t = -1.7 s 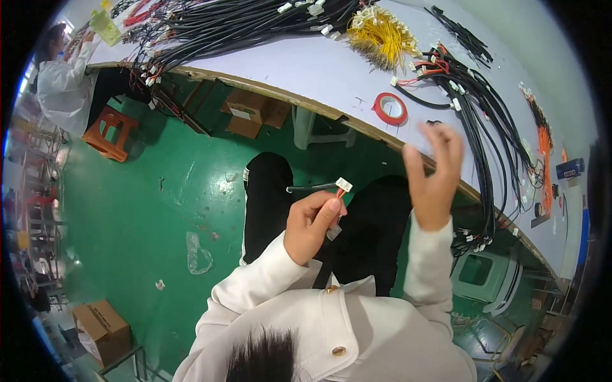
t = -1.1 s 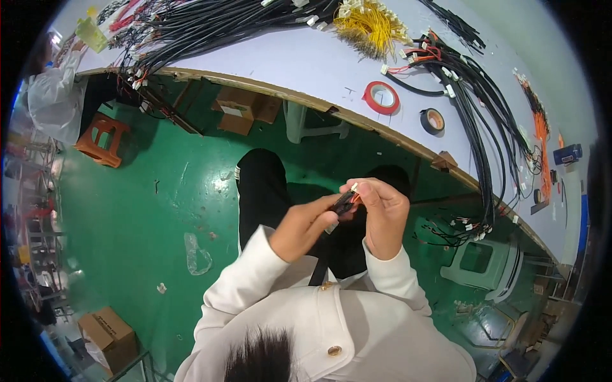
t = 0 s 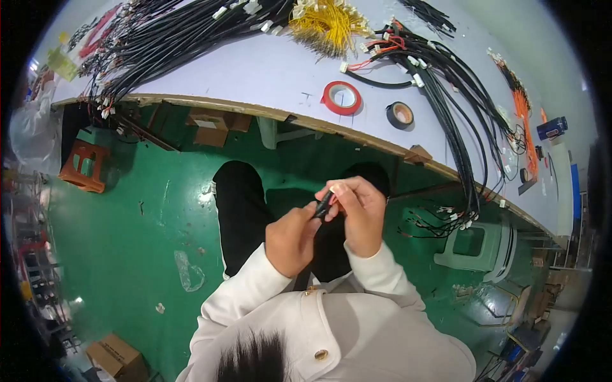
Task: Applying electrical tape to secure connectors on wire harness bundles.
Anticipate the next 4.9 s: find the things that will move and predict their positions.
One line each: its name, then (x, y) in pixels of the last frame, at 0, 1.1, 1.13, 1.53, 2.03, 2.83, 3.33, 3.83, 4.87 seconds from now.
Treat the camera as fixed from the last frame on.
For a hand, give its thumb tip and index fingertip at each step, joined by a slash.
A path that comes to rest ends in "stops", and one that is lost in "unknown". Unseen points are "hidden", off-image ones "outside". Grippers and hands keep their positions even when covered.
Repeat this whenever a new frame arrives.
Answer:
black wire harness with white connectors: (322, 206) (318, 223) (318, 223) (320, 224) (319, 222) (320, 198) (297, 226) (305, 229) (305, 238)
red tape roll: (341, 97) (306, 205) (307, 206) (309, 216) (321, 240) (320, 226) (313, 206) (297, 196) (299, 218)
left hand: (314, 223)/(315, 207) (307, 234)/(287, 187) (308, 234)/(289, 189) (309, 235)/(299, 211) (305, 234)/(301, 219) (292, 230)/(297, 225) (299, 231)/(293, 227) (289, 239)/(294, 236) (291, 244)/(294, 241)
right hand: (350, 185)/(340, 186) (313, 246)/(307, 184) (315, 247)/(308, 186) (312, 257)/(307, 196) (317, 266)/(314, 207) (321, 258)/(324, 219) (320, 227)/(319, 213) (303, 231)/(309, 210) (309, 227)/(308, 215)

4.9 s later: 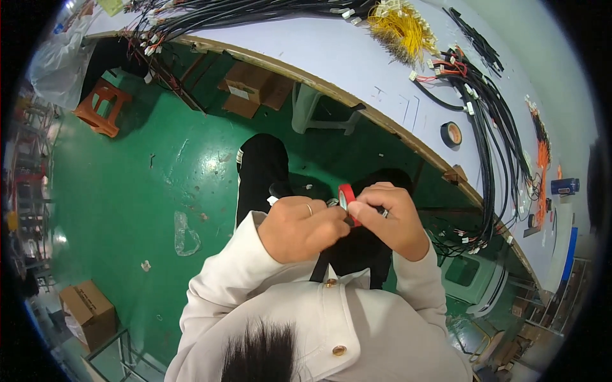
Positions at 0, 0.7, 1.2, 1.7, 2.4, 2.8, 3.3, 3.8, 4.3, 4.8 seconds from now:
black wire harness with white connectors: (350, 225) (341, 189) (322, 169) (282, 169) (308, 125) (330, 145) (382, 182) (367, 192) (368, 192) (373, 192)
red tape roll: (348, 204) hidden hidden (422, 108) stops
white zip tie: hidden hidden hidden hidden hidden (519, 82) (412, 189) (374, 203) (372, 203) (365, 200)
left hand: (332, 229)/(342, 226) (319, 191)/(327, 177) (317, 186)/(322, 171) (293, 193)/(291, 177) (298, 131)/(313, 133) (325, 155)/(337, 150) (374, 194)/(386, 182) (355, 205)/(365, 185) (354, 205)/(358, 185) (356, 208)/(359, 185)
right hand: (356, 216)/(357, 205) (336, 206)/(339, 201) (405, 104)/(412, 102) (473, 66)/(474, 68) (476, 78)/(475, 75) (527, 86)/(522, 82) (421, 192)/(412, 181) (395, 225)/(397, 218) (374, 227)/(376, 220) (367, 220)/(377, 223)

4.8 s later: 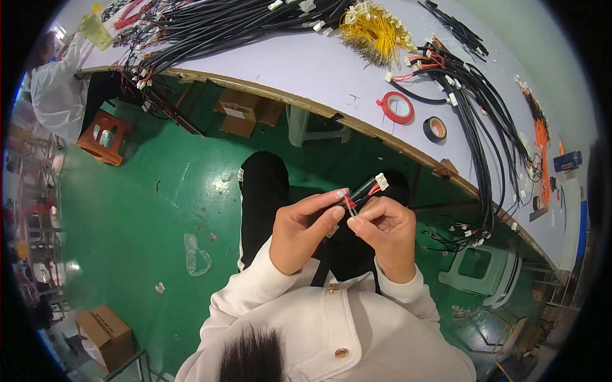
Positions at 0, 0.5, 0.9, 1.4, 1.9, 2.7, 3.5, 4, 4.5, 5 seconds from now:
black wire harness with white connectors: (356, 198) (368, 201) (364, 226) (358, 233) (364, 239) (371, 247) (298, 230) (347, 198) (349, 220) (350, 229)
black tape roll: (435, 129) (435, 129) (435, 129) (435, 129) (435, 129) (435, 129) (435, 129) (434, 128) (352, 218) (355, 220)
white zip tie: (349, 206) (351, 200) (355, 227) (356, 225) (360, 229) (358, 237) hidden hidden hidden hidden
left hand: (341, 214)/(343, 192) (347, 222)/(353, 203) (344, 233)/(353, 219) (346, 239)/(351, 224) (349, 248)/(356, 228) (350, 250)/(362, 240) (231, 228)/(227, 213) (335, 212)/(350, 203) (340, 230)/(340, 194) (342, 237)/(345, 202)
right hand: (353, 225)/(363, 226) (354, 217)/(361, 216) (360, 210)/(361, 207) (359, 206)/(354, 202) (355, 213)/(352, 214) (350, 212)/(353, 213) (337, 236)/(335, 227) (431, 139)/(437, 120) (354, 216)/(344, 212) (358, 238)/(347, 205)

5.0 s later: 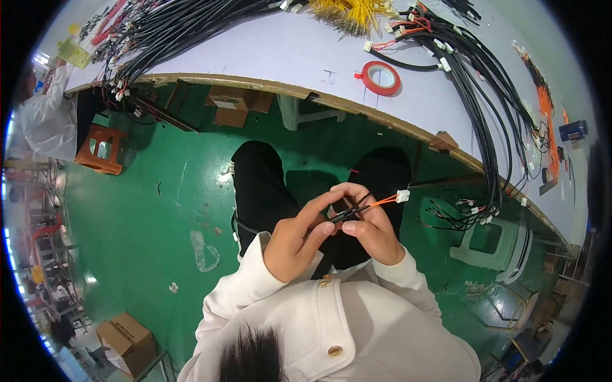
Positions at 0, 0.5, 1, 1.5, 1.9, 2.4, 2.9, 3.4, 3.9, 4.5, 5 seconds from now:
black wire harness with white connectors: (339, 217) (342, 211) (340, 212) (340, 216) (343, 204) (342, 204) (340, 210) (340, 210) (340, 210) (342, 220) (351, 215)
black tape roll: (344, 207) (344, 226) (339, 197) (344, 224) (341, 214) (346, 225) (351, 228) (355, 229) (359, 231) (343, 210) (365, 236)
left hand: (330, 227)/(331, 188) (318, 219)/(333, 201) (331, 220)/(329, 220) (329, 218)/(330, 220) (323, 207)/(326, 207) (329, 206)/(335, 193) (332, 216)/(340, 201) (331, 213)/(338, 203) (321, 217)/(327, 210) (330, 224)/(328, 236) (326, 218)/(337, 209)
right hand: (349, 227)/(335, 191) (345, 242)/(337, 211) (354, 247)/(352, 239) (343, 237)/(335, 214) (349, 233)/(337, 220) (354, 241)/(339, 218) (352, 215)/(339, 216) (341, 220)/(336, 221) (365, 233)/(342, 224) (349, 235)/(347, 192) (372, 223)/(344, 228)

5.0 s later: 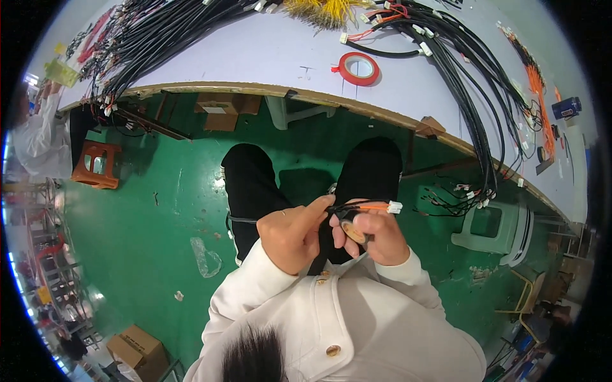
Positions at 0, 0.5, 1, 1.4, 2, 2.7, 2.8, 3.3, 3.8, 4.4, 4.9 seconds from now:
black wire harness with white connectors: (338, 208) (337, 204) (343, 211) (344, 205) (345, 199) (270, 155) (261, 150) (203, 174) (140, 172) (127, 251) (109, 10)
black tape roll: (355, 228) (337, 185) (352, 221) hidden hidden hidden hidden hidden hidden (429, 91) (429, 91)
left hand: (314, 213)/(324, 203) (323, 210)/(328, 214) (332, 216)/(333, 214) (326, 213)/(332, 210) (337, 202)/(335, 208) (272, 157)/(271, 154) (260, 157)/(264, 152) (195, 179)/(204, 180) (128, 179)/(140, 175) (33, 275)/(28, 267) (33, 141)/(32, 124)
right hand: (361, 215)/(334, 222) (354, 262)/(349, 236) (343, 235)/(340, 212) (367, 214)/(345, 217) (340, 218)/(337, 198) (317, 267)/(310, 261) (336, 231)/(332, 234) (419, 90)/(423, 85) (395, 101)/(410, 78) (280, 229)/(270, 222) unknown

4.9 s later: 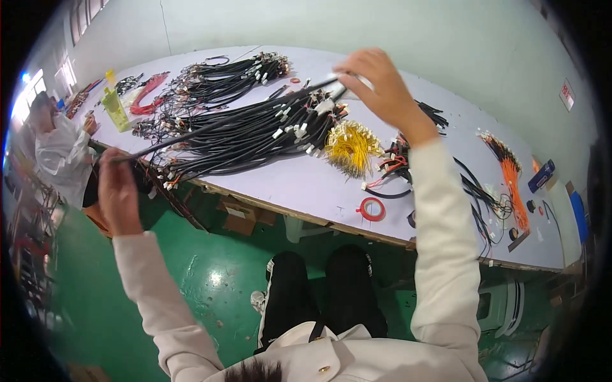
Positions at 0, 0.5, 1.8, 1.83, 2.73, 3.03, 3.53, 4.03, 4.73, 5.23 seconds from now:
black wire harness with white connectors: (225, 120) (255, 136) hidden hidden hidden hidden hidden hidden hidden hidden
bundle of yellow wires: (351, 147) (351, 147) (343, 138) (347, 133) (501, 133) (481, 163) stops
black wire harness with white connectors: (395, 172) (395, 172) (395, 172) (395, 172) (395, 172) (395, 172) (395, 172) (388, 173) (449, 169) (387, 147)
left hand: (109, 168)/(111, 152) (242, 176)/(246, 169) (328, 173)/(328, 169) (327, 172)/(326, 169) (323, 207)/(331, 204) (325, 207)/(333, 205) (332, 206)/(339, 203) (331, 202)/(339, 200) (447, 175)/(453, 174) (376, 121)/(381, 118)
right hand: (347, 75)/(344, 68) (383, 150)/(382, 150) (340, 148)/(359, 129) (345, 146)/(362, 126) (500, 142)/(507, 130) (493, 157)/(499, 152) (436, 170)/(432, 166) (388, 180)/(382, 174) (447, 201)/(455, 165) (509, 227)/(510, 217)

